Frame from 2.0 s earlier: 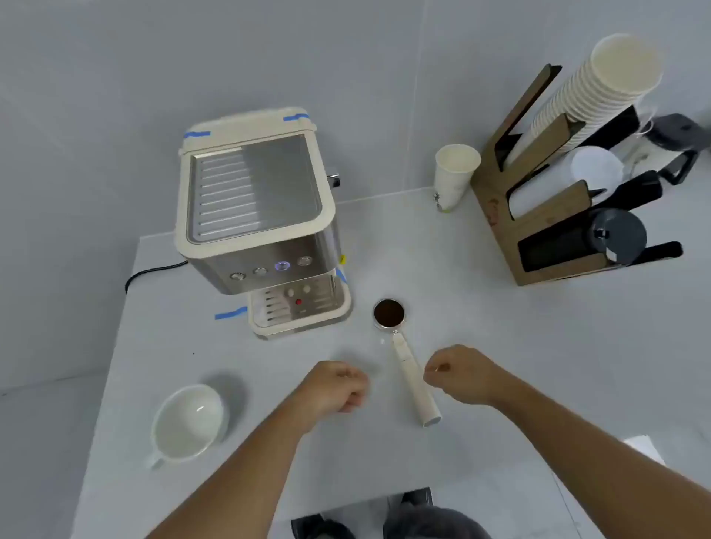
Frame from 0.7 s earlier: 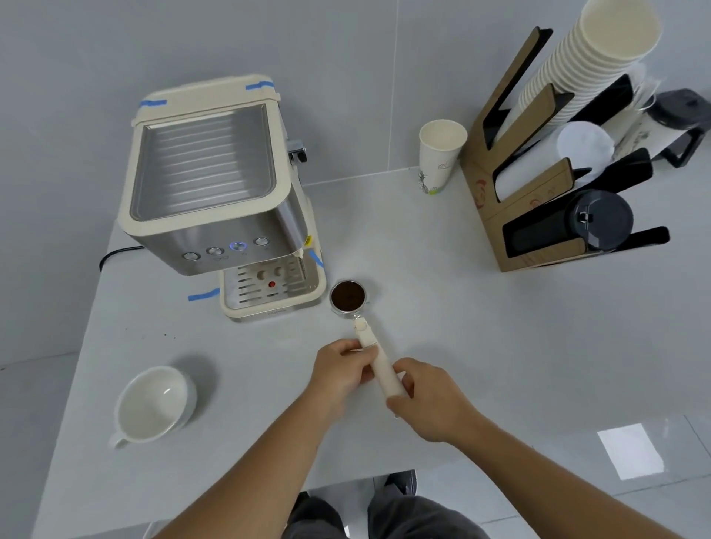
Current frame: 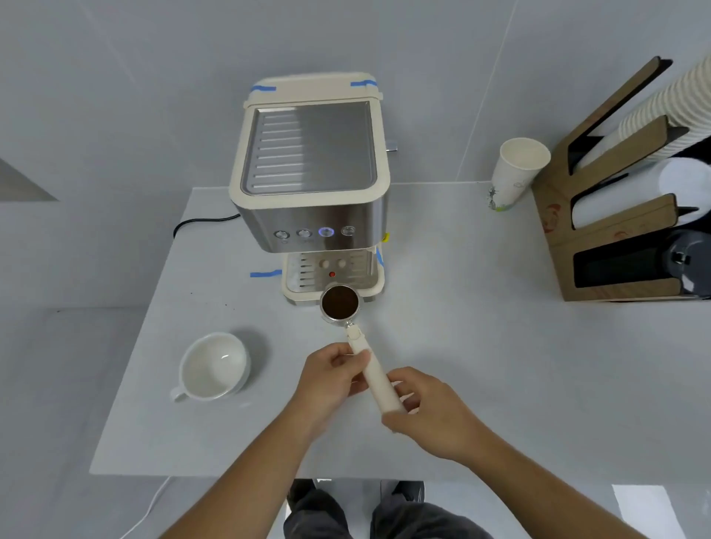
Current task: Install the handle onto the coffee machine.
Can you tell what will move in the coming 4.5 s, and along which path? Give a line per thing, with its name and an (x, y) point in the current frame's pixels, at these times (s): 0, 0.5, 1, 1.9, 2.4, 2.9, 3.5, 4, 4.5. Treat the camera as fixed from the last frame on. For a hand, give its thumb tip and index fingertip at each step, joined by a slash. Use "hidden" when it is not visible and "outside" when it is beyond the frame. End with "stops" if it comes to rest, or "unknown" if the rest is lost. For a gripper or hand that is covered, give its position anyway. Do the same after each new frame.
portafilter with cream handle: (362, 351) (326, 360) (317, 353) (316, 317) (315, 297) (315, 273) (295, 268) (279, 268) (271, 260)
left hand: (367, 353)/(369, 355) (328, 354)/(330, 353) (319, 348)/(322, 347) (294, 169)/(298, 149) (333, 170)/(338, 123) (336, 171)/(340, 123) (337, 166)/(342, 124) stops
right hand: (378, 413)/(379, 379) (334, 412)/(330, 384) (316, 409)/(312, 382) (306, 364)/(304, 335) (301, 343)/(299, 312) (295, 316)/(295, 289) (260, 299)/(273, 275) (234, 284)/(260, 265) (229, 269)/(256, 255)

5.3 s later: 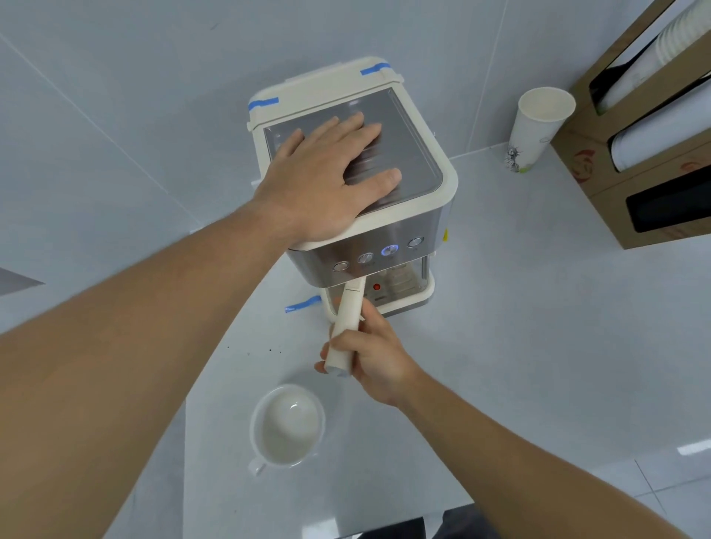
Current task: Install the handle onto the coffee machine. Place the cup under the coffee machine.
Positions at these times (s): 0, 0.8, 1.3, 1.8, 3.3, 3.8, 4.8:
portafilter with cream handle: (352, 300) (380, 298) (386, 295) stops
white ceramic cup: (288, 426) (288, 426) (288, 426) (288, 426) (288, 426) (287, 427) (341, 415)
left hand: (393, 169)/(378, 121) (391, 175)/(381, 126) (390, 173)/(380, 123) (391, 175)/(378, 125) (228, 473)/(237, 473) (249, 470)/(259, 467) (305, 451)/(312, 444)
right hand: (330, 346)/(326, 304) (368, 342)/(362, 315) (377, 343)/(375, 318) (379, 339)/(377, 325) (347, 428)/(343, 419) (314, 413)/(311, 407) (375, 405)/(359, 396)

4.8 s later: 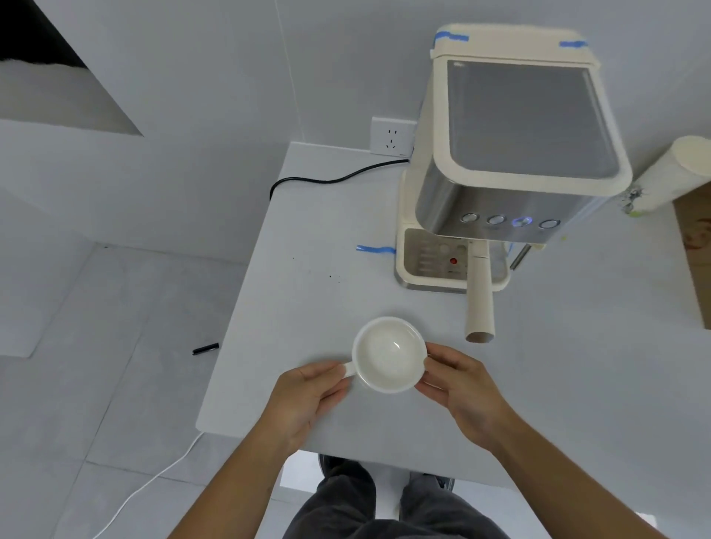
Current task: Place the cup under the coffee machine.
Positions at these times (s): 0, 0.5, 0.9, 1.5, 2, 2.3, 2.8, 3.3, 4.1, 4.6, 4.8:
white ceramic cup: (389, 355) (451, 352) (473, 326) (478, 272) (474, 260) (472, 256) (477, 253) (480, 249) (475, 249) (480, 252) (480, 252)
left hand: (344, 371)/(349, 369) (399, 362)/(402, 360) (420, 335)/(422, 336) (417, 276)/(418, 276) (415, 263)/(413, 265) (413, 261)/(410, 264) (419, 262)/(414, 266) (426, 263)/(419, 266) (429, 265)/(423, 268) (428, 286)/(430, 292) (435, 282)/(440, 286)
right hand: (424, 359)/(412, 345) (485, 360)/(474, 346) (506, 335)/(495, 320) (502, 291)/(506, 279) (499, 284)/(504, 268) (498, 280)/(504, 266) (498, 283)/(508, 266) (493, 283)/(499, 261) (491, 271)/(480, 258) (524, 283)/(505, 273) (548, 287)/(531, 275)

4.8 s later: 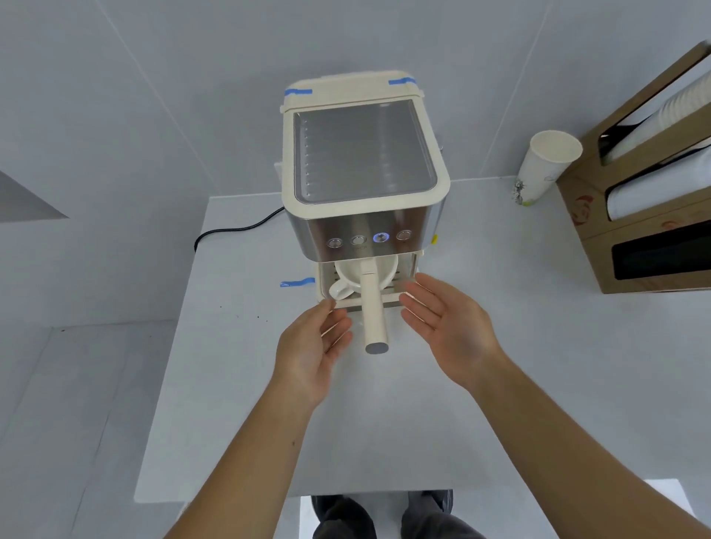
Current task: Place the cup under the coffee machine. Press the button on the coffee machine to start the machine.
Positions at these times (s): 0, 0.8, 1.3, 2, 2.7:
left hand: (330, 305)/(338, 307) (317, 212)/(322, 179) (327, 217)/(334, 176) (332, 214)/(338, 175) (331, 209)/(338, 173)
right hand: (428, 288)/(413, 280) (403, 185)/(381, 166) (383, 235)/(378, 178) (380, 231)/(380, 178) (389, 205)/(378, 179)

